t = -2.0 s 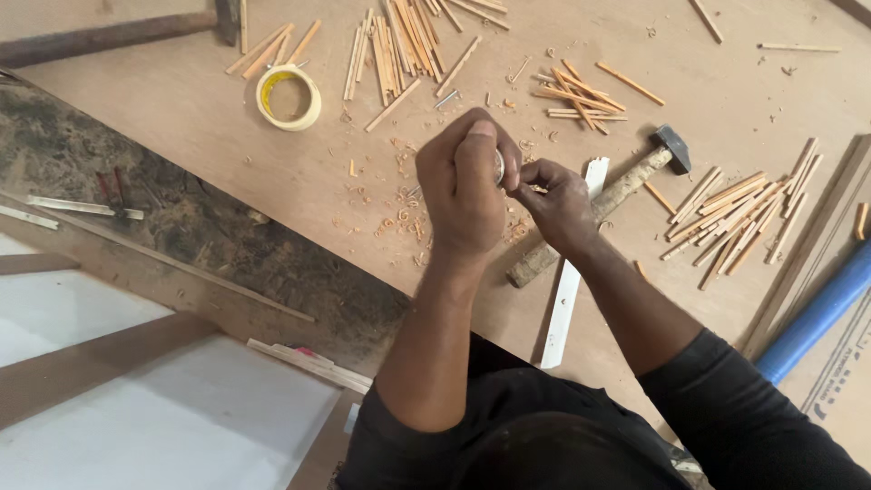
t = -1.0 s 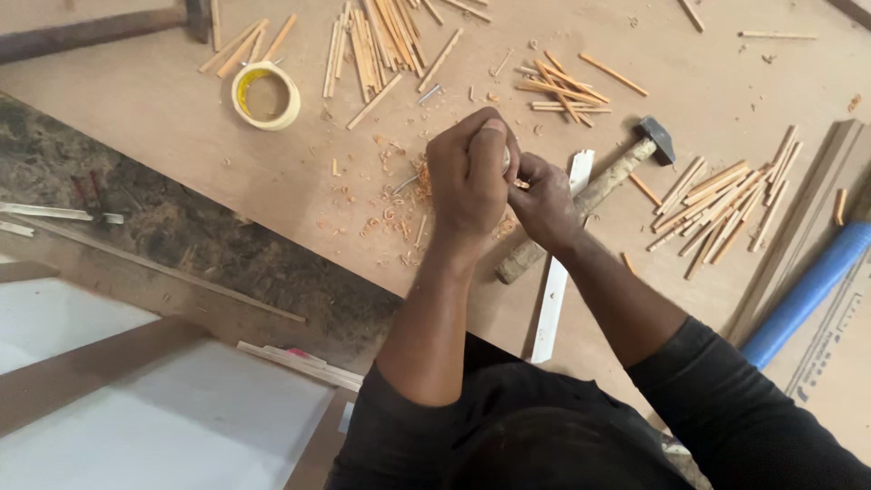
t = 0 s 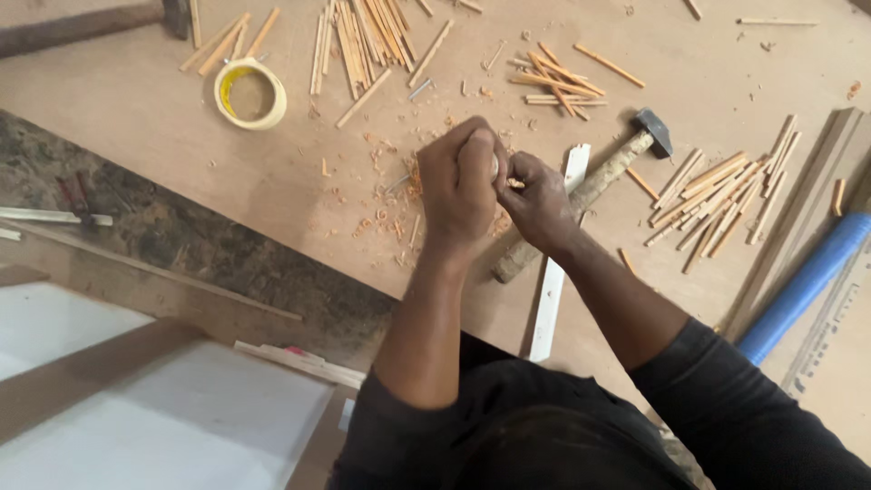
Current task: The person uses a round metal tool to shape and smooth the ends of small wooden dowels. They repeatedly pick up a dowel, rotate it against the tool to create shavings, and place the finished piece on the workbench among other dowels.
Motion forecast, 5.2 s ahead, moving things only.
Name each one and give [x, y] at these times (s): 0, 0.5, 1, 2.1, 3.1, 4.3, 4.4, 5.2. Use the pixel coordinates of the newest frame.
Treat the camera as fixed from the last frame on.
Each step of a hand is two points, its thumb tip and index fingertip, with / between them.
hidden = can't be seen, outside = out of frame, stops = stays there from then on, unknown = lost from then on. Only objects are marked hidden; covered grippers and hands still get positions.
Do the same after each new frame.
chisel with round metal-capped handle: [493, 166] [474, 170] [492, 170] [506, 153] [494, 164] [483, 175] [482, 170] [460, 170]
thin wooden dowel: [514, 182] [497, 171] hidden hidden [522, 177] [519, 180] [519, 176] [491, 171]
left hand: [475, 136]/[490, 176] [456, 153]/[475, 181] [471, 138]/[491, 177] [488, 130]/[503, 170] [471, 141]/[487, 177] [461, 152]/[483, 181] [464, 149]/[483, 177] [445, 145]/[465, 176]
right hand: [486, 186]/[494, 183] [491, 183]/[498, 182] [507, 179]/[510, 175] [498, 182]/[501, 170] [498, 180]/[503, 173] [500, 180]/[504, 174] [499, 180]/[502, 175] [498, 175]/[502, 168]

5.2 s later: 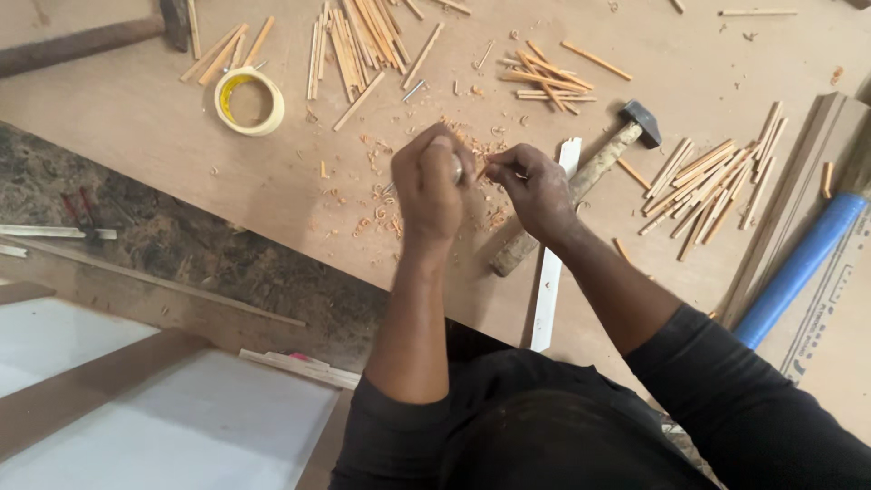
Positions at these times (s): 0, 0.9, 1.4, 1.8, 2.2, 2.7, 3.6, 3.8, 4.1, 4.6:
chisel with round metal-capped handle: [457, 169] [444, 186] [428, 184] [421, 183] [425, 185] [442, 188] [487, 158] [499, 148] [504, 139] [518, 140]
thin wooden dowel: [487, 170] [532, 86] hidden hidden hidden hidden hidden hidden hidden hidden
thin wooden dowel: [414, 8] [414, 8] outside [428, 5] [507, 181] [498, 177] [501, 169] [502, 164] [508, 164] hidden
left hand: [442, 145]/[462, 174] [434, 165]/[453, 191] [420, 169]/[439, 191] [411, 167]/[428, 190] [410, 170]/[431, 191] [422, 157]/[444, 181] [467, 126]/[497, 162] [476, 125]/[502, 160] [482, 103]/[508, 141] [497, 91]/[519, 135]
right hand: [495, 174]/[498, 167] [529, 89]/[529, 83] [423, 11]/outside [464, 40]/[473, 40] [540, 185]/[542, 182] [504, 169]/[508, 170] [498, 173]/[502, 173] [497, 171]/[501, 174] [501, 169]/[505, 172] [502, 166]/[508, 171]

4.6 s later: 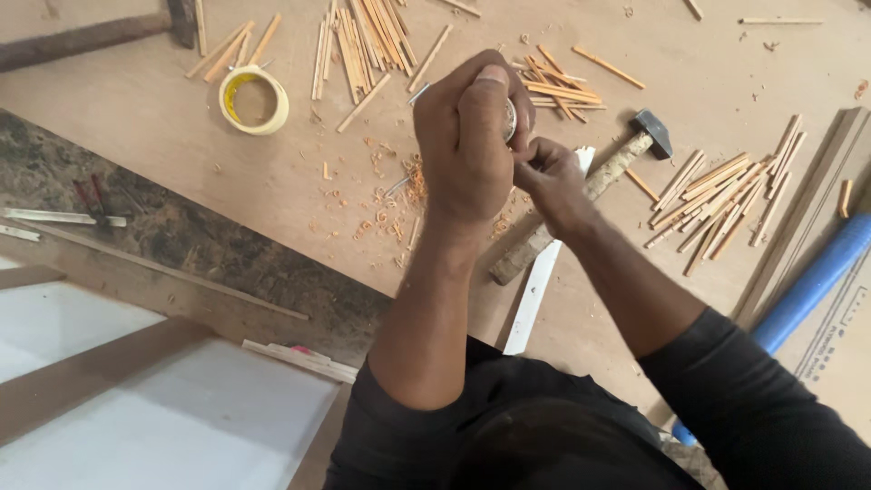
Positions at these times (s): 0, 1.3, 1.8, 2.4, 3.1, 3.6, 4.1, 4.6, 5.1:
chisel with round metal-capped handle: [509, 120] [513, 114] [496, 144] [520, 140] [513, 122] [530, 117] [517, 130] [501, 150] [503, 145]
left hand: [487, 65]/[511, 115] [493, 83]/[514, 127] [476, 112]/[494, 149] [502, 111]/[519, 148] [493, 103]/[513, 143] [519, 75]/[537, 121] [505, 89]/[522, 135] [490, 124]/[507, 159] [478, 115]/[504, 150]
right hand: [503, 155]/[509, 161] [507, 157]/[512, 160] [496, 162]/[499, 164] [515, 161]/[509, 162] [518, 160]/[520, 161] [523, 161]/[515, 153] [506, 174]/[508, 168] stops

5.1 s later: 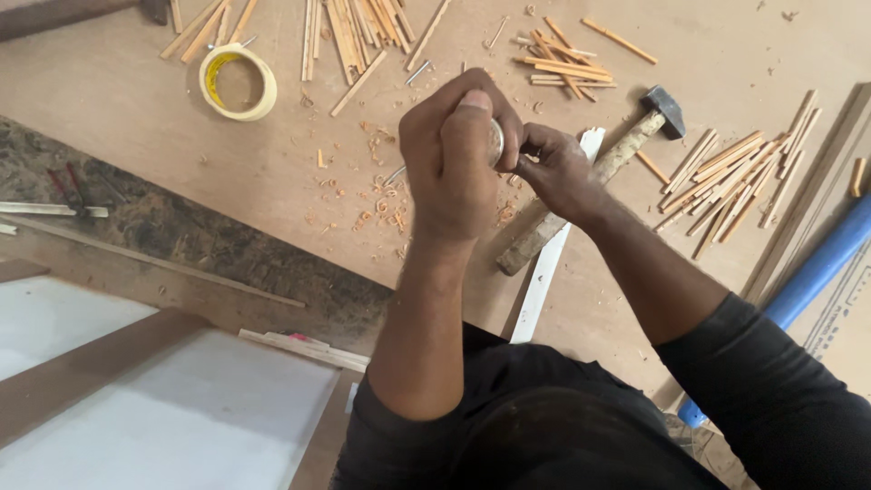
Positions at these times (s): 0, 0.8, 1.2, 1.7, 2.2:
chisel with round metal-capped handle: [495, 142] [511, 158] [501, 158] [467, 147] [453, 165]
thin wooden dowel: hidden [526, 161] [525, 162] [500, 149] [526, 132]
left hand: [468, 110]/[497, 147] [489, 122]/[508, 160] [483, 111]/[505, 151] [451, 121]/[479, 155] [437, 126]/[460, 160]
right hand: [503, 161]/[503, 155] [501, 162]/[507, 160] [504, 154]/[504, 153] [501, 147]/[505, 145] [571, 110]/[576, 111]

